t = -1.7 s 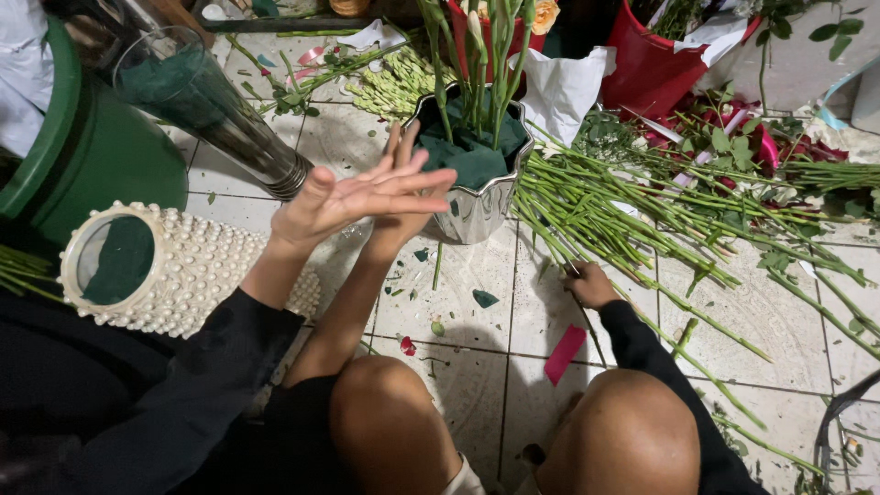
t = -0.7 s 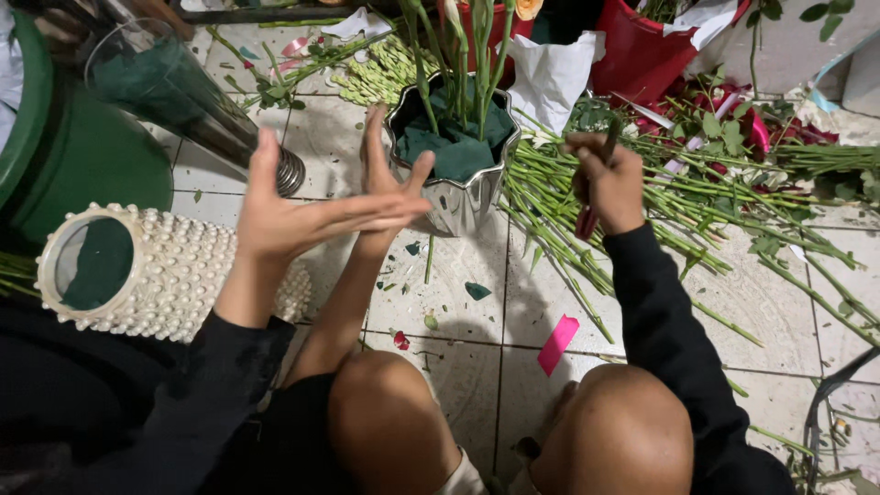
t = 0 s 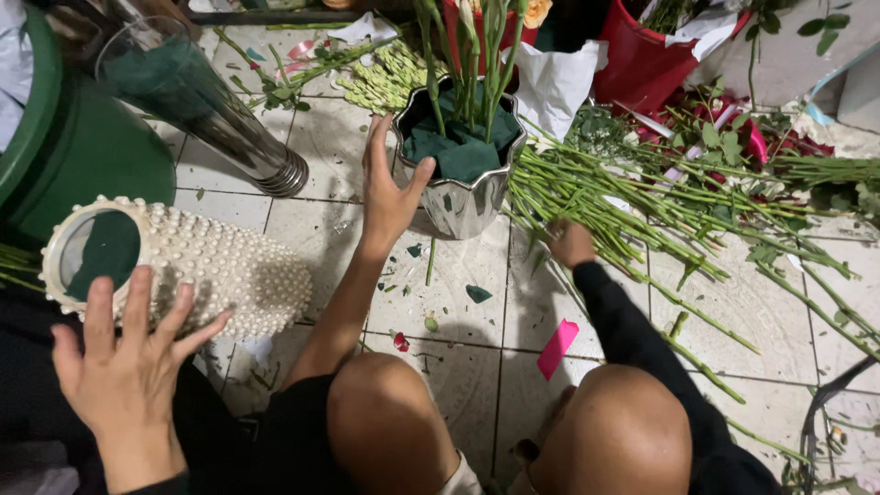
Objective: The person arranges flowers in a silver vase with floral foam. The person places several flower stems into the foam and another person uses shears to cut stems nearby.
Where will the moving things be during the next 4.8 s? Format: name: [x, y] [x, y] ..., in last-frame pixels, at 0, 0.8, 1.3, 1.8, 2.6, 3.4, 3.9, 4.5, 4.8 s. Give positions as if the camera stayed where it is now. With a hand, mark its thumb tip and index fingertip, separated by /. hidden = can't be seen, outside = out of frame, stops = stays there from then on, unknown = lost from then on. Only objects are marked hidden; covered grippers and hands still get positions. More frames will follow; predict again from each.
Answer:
red-handled cutter: [553, 237] [622, 251] [684, 300] [663, 341] [628, 296] [554, 254] [655, 282] [650, 252] [685, 295]
tuberose flower stem: hidden [581, 186] [697, 178] [758, 181] [640, 149] [415, 113] [533, 252] [517, 276] [311, 199]
left hand: [432, 157]/[389, 114] [446, 161]/[424, 124] [595, 246]/[595, 246] [740, 238]/[732, 259] [654, 213]/[670, 208] [501, 162]/[519, 138] [599, 219]/[611, 211] [599, 240]/[609, 233] [467, 190]/[477, 199]
right hand: [551, 227]/[548, 219] [605, 253]/[610, 238] [666, 293]/[681, 284] [653, 338]/[655, 332] [609, 297]/[606, 287] [538, 258]/[531, 242] [706, 242]/[650, 233] [693, 237]/[643, 257] [674, 267]/[667, 274]

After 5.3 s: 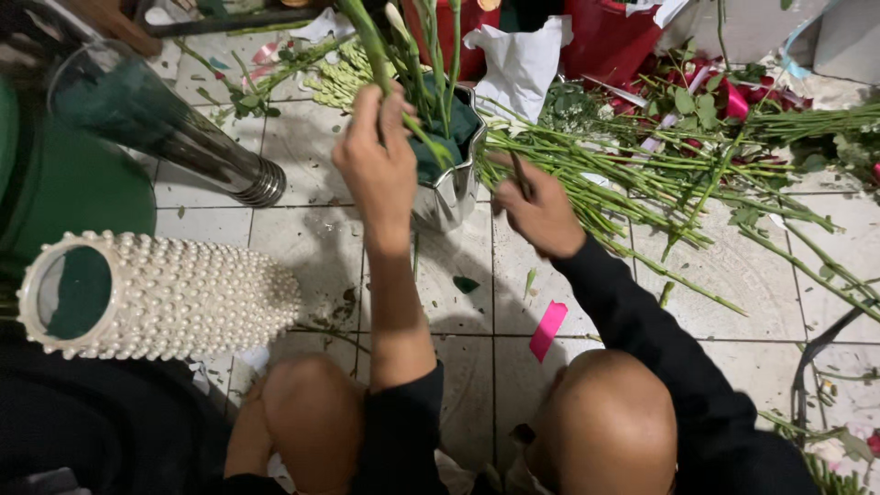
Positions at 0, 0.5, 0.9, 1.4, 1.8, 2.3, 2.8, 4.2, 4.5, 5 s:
red-handled cutter: [523, 182] [533, 233] [539, 245] [557, 274] [540, 259] [539, 230] [522, 168] [504, 167] stops
tuberose flower stem: [371, 48] [340, 55] [279, 171] [351, 73] [384, 46] [388, 38] [395, 53] [406, 62] stops
left hand: [392, 96]/[398, 92] [401, 135]/[414, 131] [496, 186]/[503, 187] [409, 142]/[416, 139] [407, 115]/[409, 108] [404, 116]/[410, 111] [407, 119]/[413, 116] [423, 133]/[427, 129] [424, 139]/[426, 135] [428, 142]/[424, 138]
right hand: [507, 175]/[493, 192] [513, 237]/[516, 239] [549, 201]/[513, 209] [557, 244]/[549, 280] [532, 237]/[526, 270] [529, 176]/[509, 191] [499, 123]/[495, 114] [469, 137]/[479, 107] stops

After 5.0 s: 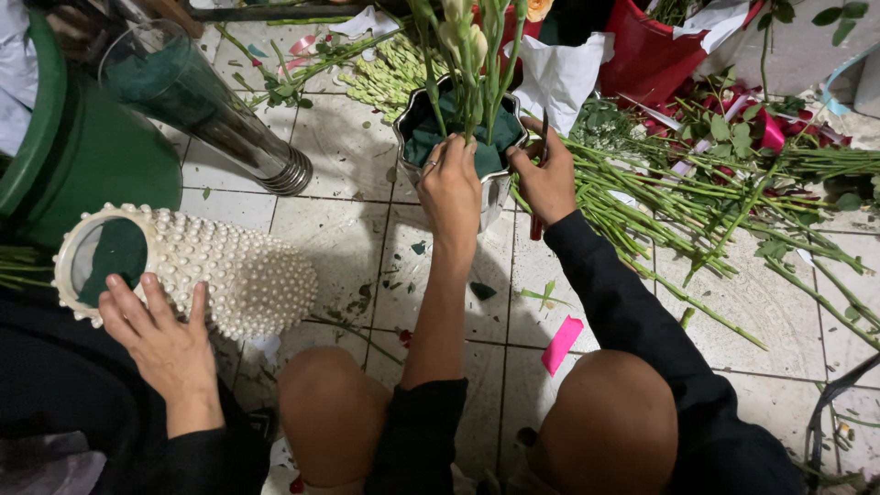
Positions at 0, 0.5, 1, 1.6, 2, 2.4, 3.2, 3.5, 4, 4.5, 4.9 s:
red-handled cutter: [540, 176] [578, 220] [578, 253] [642, 327] [648, 344] [600, 228] [677, 272] [687, 324] [749, 350] [731, 317] [701, 316]
tuberose flower stem: hidden hidden hidden hidden hidden hidden [600, 161] [692, 177] [758, 170] [579, 193] [513, 240]
long green stem: hidden hidden [557, 244] [585, 276] [598, 291] [586, 303] stops
left hand: [471, 148]/[467, 143] [478, 145]/[463, 135] [476, 143]/[467, 135] [470, 143]/[460, 136] [473, 144]/[464, 139] [474, 142]/[463, 136] [487, 160]/[475, 149] [677, 266]/[671, 244] [758, 226]/[759, 219] [749, 264]/[756, 261] [699, 279]/[695, 282]
right hand: [512, 148]/[523, 116] [571, 197]/[577, 193] [571, 250]/[576, 248] [617, 332]/[618, 347] [637, 342]/[634, 345] [590, 224]/[597, 206] [642, 263]/[650, 283] [665, 309]/[657, 320] [725, 320]/[741, 315] [798, 297]/[752, 277] [749, 315]/[724, 326]

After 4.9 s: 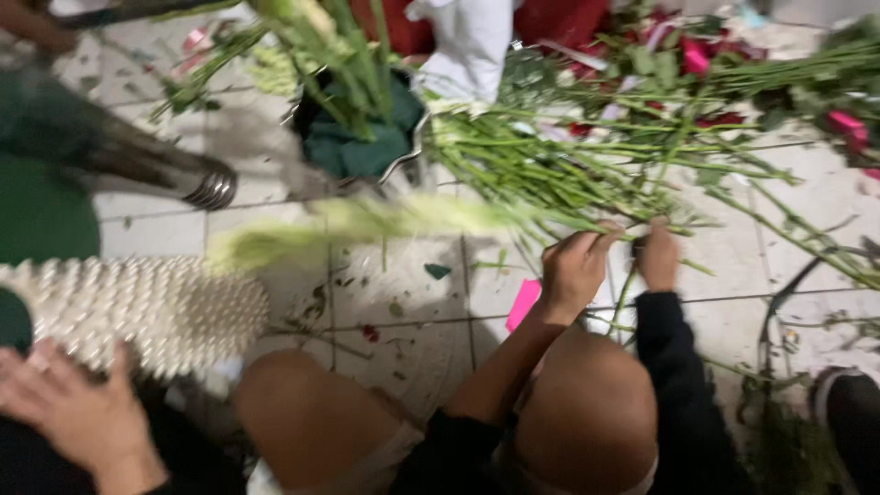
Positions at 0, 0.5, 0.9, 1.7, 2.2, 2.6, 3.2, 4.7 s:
red-handled cutter: [641, 250] [556, 241] [463, 186] [427, 156] [423, 155] [420, 154] [420, 154] [421, 160]
tuberose flower stem: [426, 220] [164, 92] [236, 42] [238, 40] [235, 42] [264, 36] [259, 42] [277, 44]
left hand: [610, 226]/[608, 229] [279, 154]/[283, 160] [295, 123]/[294, 121] [300, 126]/[299, 123] [293, 131]/[292, 126] [297, 123]/[295, 110] [296, 126]/[296, 114] [314, 139]/[313, 132]
right hand: [683, 242]/[664, 255] [550, 186]/[533, 194] [432, 121]/[421, 137] [382, 126]/[396, 85] [387, 126]/[398, 86] stops

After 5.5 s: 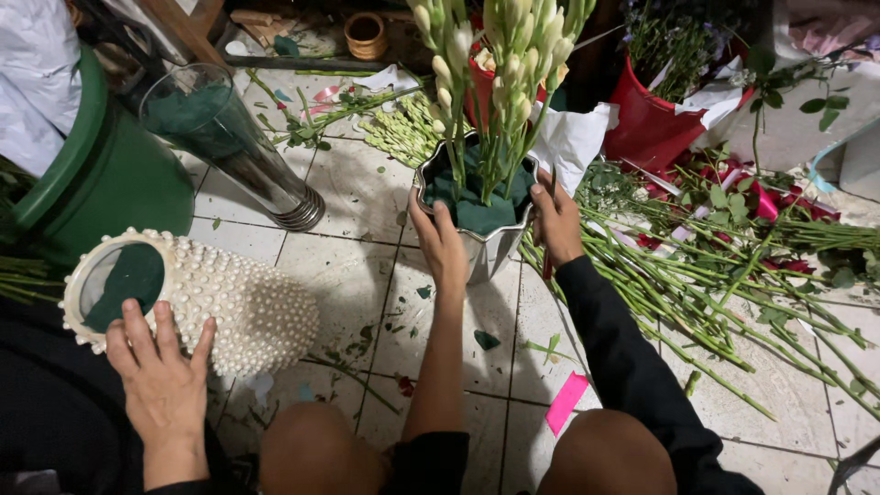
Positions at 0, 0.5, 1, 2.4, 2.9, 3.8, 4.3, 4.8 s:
red-handled cutter: [550, 224] [547, 241] [544, 248] [584, 303] [631, 323] [607, 249] [640, 231] [688, 303]
tuberose flower stem: hidden hidden hidden hidden hidden [623, 244] [647, 225] [671, 222]
left hand: [438, 202]/[413, 189] [427, 180]/[419, 167] [425, 161]/[429, 146] [489, 308]/[488, 311] [553, 283]/[547, 284] [557, 301]/[557, 301] [555, 306]/[555, 305] [654, 269]/[661, 259]
right hand: [539, 186]/[540, 170] [531, 208]/[545, 190] [521, 233]/[538, 210] [577, 304]/[578, 298] [616, 312]/[617, 314] [597, 249]/[601, 239] [630, 231]/[639, 228] [667, 295]/[667, 295]

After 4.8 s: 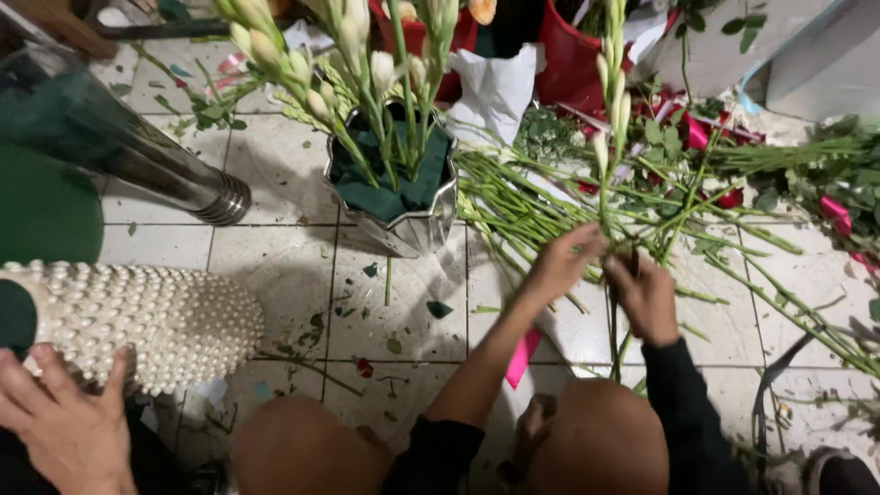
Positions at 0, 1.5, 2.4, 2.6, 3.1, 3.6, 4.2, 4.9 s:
red-handled cutter: [630, 267] [612, 291] [579, 273] [580, 258] [547, 299] [504, 217] [477, 207] [502, 259]
tuberose flower stem: [608, 186] [492, 276] [472, 288] [472, 291] [333, 148] [328, 111] [340, 111] [234, 150]
left hand: [593, 238]/[600, 226] [596, 259]/[605, 254] [532, 269]/[541, 266] [526, 268]/[534, 267] [451, 260]/[451, 264] [372, 156]/[380, 153] [373, 164]/[378, 156] [408, 206]/[404, 204]
right hand: [609, 261]/[610, 260] [651, 255]/[611, 238] [602, 244]/[579, 228] [593, 244]/[587, 229] [551, 262]/[526, 266] [485, 182]/[468, 179] [442, 179]/[454, 147] [519, 217]/[471, 217]

